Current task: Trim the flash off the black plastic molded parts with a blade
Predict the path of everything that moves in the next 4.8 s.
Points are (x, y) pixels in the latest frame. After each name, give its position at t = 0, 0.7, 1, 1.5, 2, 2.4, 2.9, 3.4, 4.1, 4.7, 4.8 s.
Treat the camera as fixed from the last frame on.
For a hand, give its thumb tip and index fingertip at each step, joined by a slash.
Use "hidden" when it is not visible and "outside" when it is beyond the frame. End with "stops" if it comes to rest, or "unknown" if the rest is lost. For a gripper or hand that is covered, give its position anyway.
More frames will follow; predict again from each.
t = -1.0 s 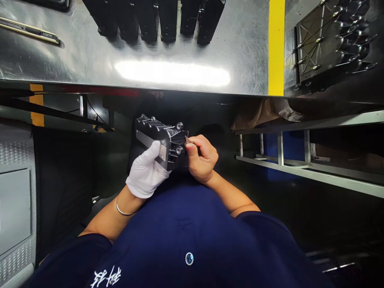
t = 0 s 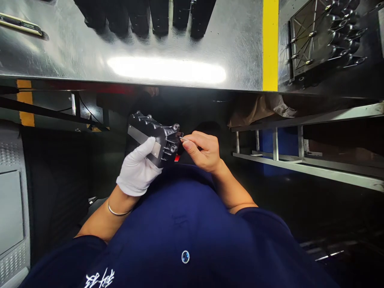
black plastic molded part: (154, 139) (153, 141) (157, 152) (154, 140) (132, 132) (111, 132) (117, 133) (109, 132) (92, 130) (123, 135) (133, 132)
slim trimming blade: (182, 139) (183, 140) (201, 117) (183, 139) (188, 135) (180, 146) (182, 138) (203, 107) (208, 131) (214, 148) (217, 144)
left hand: (152, 138)/(156, 129) (156, 138)/(157, 122) (160, 154)/(161, 133) (154, 142)/(154, 132) (152, 136)/(150, 130) (160, 147)/(143, 121) (161, 147)/(143, 123) unknown
right hand: (182, 143)/(180, 147) (183, 143)/(180, 147) (201, 120)/(194, 128) (183, 141)/(180, 146) (188, 141)/(183, 147) (181, 149)/(185, 161) (182, 137)/(182, 143) (195, 109)/(190, 103) (183, 125)/(182, 131) (188, 157)/(203, 159) (191, 163)/(203, 154)

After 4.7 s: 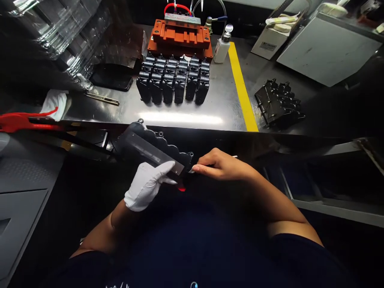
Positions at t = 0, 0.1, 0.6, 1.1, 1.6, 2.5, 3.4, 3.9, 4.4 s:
black plastic molded part: (155, 152) (160, 151) (170, 161) (170, 163) (184, 163) (176, 164) (164, 157) (167, 161) hidden
slim trimming blade: (211, 165) (213, 161) (224, 150) (224, 149) (207, 164) (195, 141) (191, 149) (182, 161) (199, 154)
left hand: (176, 159)/(175, 162) (176, 160)/(178, 160) (176, 163)/(179, 163) (175, 163)/(178, 166) (168, 154)/(177, 163) (170, 152)/(172, 155) (173, 162)/(172, 155) (176, 167)/(177, 163) unknown
right hand: (193, 168)/(204, 175) (195, 172)/(205, 171) (189, 183)/(206, 173) (186, 183)/(206, 172) (186, 173)/(182, 153) (191, 149)/(186, 146) (189, 151)/(180, 152) (183, 162)/(177, 170) (199, 156)/(194, 160)

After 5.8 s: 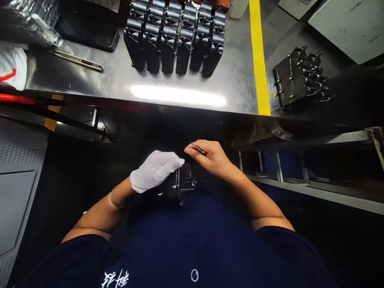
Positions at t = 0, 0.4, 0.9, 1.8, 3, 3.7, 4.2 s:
slim trimming blade: (199, 149) (189, 163) (191, 169) (189, 157) (194, 171) (190, 168) (191, 171)
left hand: (184, 158)/(175, 172) (177, 153)/(170, 169) (179, 155)/(173, 170) (177, 155)/(172, 169) (180, 154)/(173, 169) (180, 151)/(172, 166) (179, 150)/(169, 167)
right hand: (187, 153)/(186, 154) (193, 164)/(188, 164) (193, 172)/(180, 158) (193, 159)/(193, 168) (196, 169)/(203, 183) (193, 168)/(197, 178) (189, 188)/(196, 178)

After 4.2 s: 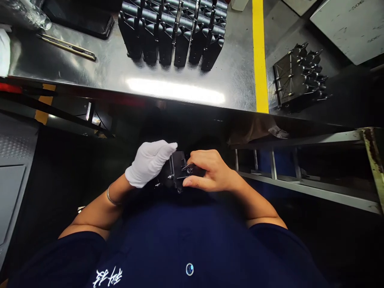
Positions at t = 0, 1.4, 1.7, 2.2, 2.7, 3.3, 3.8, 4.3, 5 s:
black plastic molded part: (176, 170) (176, 160) (176, 161) (176, 160) (176, 161) (170, 163) (170, 162) (172, 160) (173, 159)
slim trimming blade: (187, 166) (193, 154) (193, 154) (193, 151) (193, 169) (189, 143) (189, 143) (189, 148) (190, 156)
left hand: (175, 144)/(165, 162) (176, 135)/(169, 152) (177, 134)/(168, 152) (177, 134)/(168, 152) (176, 131)/(167, 150) (171, 126)/(167, 148) (170, 125)/(167, 147) (171, 128)/(165, 150) (170, 130)/(167, 150)
right hand: (184, 183)/(192, 173) (184, 164)/(198, 163) (185, 163)/(197, 162) (185, 162)/(192, 158) (193, 168)/(202, 172) (192, 144)/(190, 148) (192, 144)/(190, 147) (190, 150)/(190, 156) (193, 157)/(191, 165)

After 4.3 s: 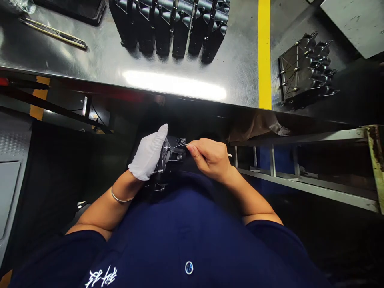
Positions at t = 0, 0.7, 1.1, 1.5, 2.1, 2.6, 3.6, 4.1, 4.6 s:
black plastic molded part: (169, 158) (170, 158) (171, 157) (175, 162) (172, 172) (167, 166) (188, 138) (182, 138) (176, 148)
slim trimming blade: (187, 146) (187, 155) (188, 156) (203, 174) (203, 184) (193, 173) (216, 149) (219, 135) (222, 121)
left hand: (168, 125)/(162, 148) (166, 127)/(164, 147) (167, 129)/(161, 147) (171, 134)/(165, 152) (180, 134)/(174, 154) (170, 129)/(167, 150) (190, 145)/(189, 139) (180, 125)/(177, 137) (178, 138)/(167, 148)
right hand: (188, 148)/(188, 154) (190, 156)/(189, 164) (191, 157)/(190, 165) (202, 169)/(196, 179) (182, 186)/(190, 176) (179, 174)/(187, 168) (199, 146)/(201, 132) (213, 133)/(201, 128) (183, 156)/(201, 147)

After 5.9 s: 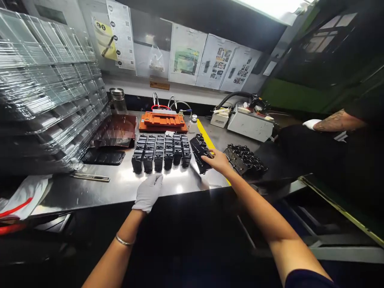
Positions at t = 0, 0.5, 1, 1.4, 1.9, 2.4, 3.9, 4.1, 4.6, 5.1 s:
black plastic molded part: (200, 152) (190, 148) stops
black plastic molded part: (236, 161) (236, 161) (226, 167) (177, 196) (169, 221) (169, 221) (168, 219) stops
slim trimming blade: hidden (157, 182) (161, 183) (181, 187) (206, 192) (206, 187) (209, 188) (209, 186) (213, 199) (213, 198)
right hand: (203, 158)/(207, 152) (210, 155)/(212, 148) (232, 175)/(234, 173) (192, 200)/(193, 197) (180, 188)/(182, 190) (178, 186)/(182, 188) (180, 200)/(187, 202) stops

